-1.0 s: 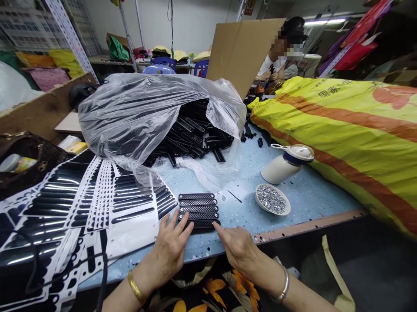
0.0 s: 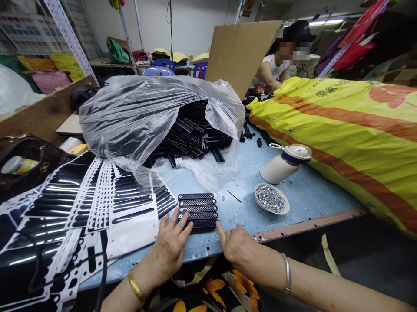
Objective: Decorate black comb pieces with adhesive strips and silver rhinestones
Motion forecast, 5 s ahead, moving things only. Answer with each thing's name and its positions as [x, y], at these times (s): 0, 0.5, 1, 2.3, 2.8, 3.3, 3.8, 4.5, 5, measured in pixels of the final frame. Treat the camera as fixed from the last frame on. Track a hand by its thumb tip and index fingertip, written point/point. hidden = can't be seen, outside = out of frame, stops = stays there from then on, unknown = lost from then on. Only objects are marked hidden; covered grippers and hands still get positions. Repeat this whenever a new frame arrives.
white sheet of black adhesive strips: [132, 211] [132, 211] [132, 211] [132, 211] [132, 211] [132, 211] [132, 211] [132, 211] [118, 234]
left hand: [175, 239]/[192, 223] [175, 240]/[192, 223] [175, 241]/[193, 223] [171, 241]/[182, 225] [167, 228]/[178, 212] [173, 224]/[183, 220] [169, 206]/[178, 195] [161, 225]/[167, 208] [132, 274]/[141, 257]
right hand: [236, 247]/[215, 225] [236, 244]/[215, 223] [235, 244]/[215, 224] [236, 244]/[215, 223] [226, 231]/[216, 220] [218, 228]/[211, 215] [221, 202]/[215, 197] [221, 204]/[217, 197] [153, 258]/[138, 250]

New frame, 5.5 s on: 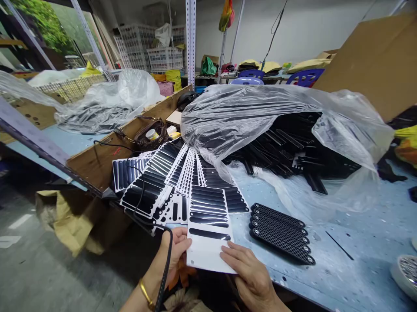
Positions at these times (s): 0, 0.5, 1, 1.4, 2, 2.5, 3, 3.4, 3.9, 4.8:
white sheet of black adhesive strips: [208, 227] [213, 228] [212, 214] [194, 188] [197, 191] stops
black adhesive strip: [209, 234] [210, 239] [228, 223] [283, 231] [301, 299] [309, 286] [298, 269] [338, 268] [308, 259] [278, 242]
left hand: [196, 236]/[195, 238] [204, 237]/[204, 242] [196, 217]/[195, 220] [180, 194]/[180, 194] [248, 247]/[237, 255] [268, 250]/[252, 254] [272, 251]/[257, 259] [250, 238]/[248, 233] [250, 241]/[250, 236] [254, 242]/[252, 234]
right hand: [235, 265]/[220, 256] [207, 240]/[205, 238] [232, 218]/[226, 223] [309, 250]/[301, 239] outside [320, 298]/[313, 283] [309, 286]/[295, 276] [341, 281]/[327, 272] [323, 275]/[309, 270] [297, 262]/[284, 251]

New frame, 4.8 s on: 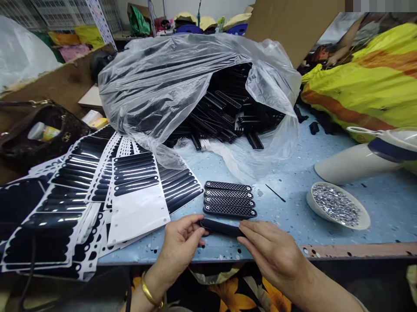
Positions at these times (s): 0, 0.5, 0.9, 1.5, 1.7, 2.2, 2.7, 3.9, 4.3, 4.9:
left hand: [205, 229]/[205, 216] [205, 227]/[205, 216] [205, 226]/[206, 214] [198, 228]/[203, 214] [202, 228]/[208, 219] [203, 230]/[208, 222] [202, 227]/[208, 224] stops
right hand: [245, 235]/[233, 229] [243, 235]/[231, 230] [240, 235]/[229, 233] [241, 234]/[233, 237] [242, 235]/[233, 239] [252, 235]/[239, 229] [245, 236]/[235, 233] [243, 235]/[236, 241] [243, 235]/[234, 238] [244, 237]/[235, 230]

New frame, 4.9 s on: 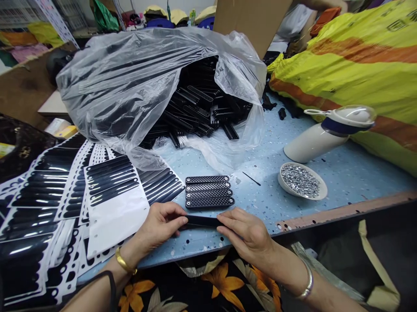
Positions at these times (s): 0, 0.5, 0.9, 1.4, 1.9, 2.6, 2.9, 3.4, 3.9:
thin black pick tool: [251, 179] [251, 179] [251, 179] [252, 180] [258, 186] [237, 227] [235, 226] [247, 203] [256, 185]
left hand: [190, 220]/[187, 219] [191, 220]/[187, 219] [189, 222]/[189, 216] [221, 227]/[233, 228] [215, 231]/[224, 236] [220, 234]/[226, 235] [219, 233]/[225, 237] unknown
right hand: [222, 225]/[213, 219] [235, 224]/[228, 215] [244, 231]/[241, 221] [258, 189]/[252, 189] [257, 187]/[254, 193] [245, 222]/[242, 239] [244, 223]/[241, 241] [238, 223]/[241, 237] [263, 190]/[252, 185]

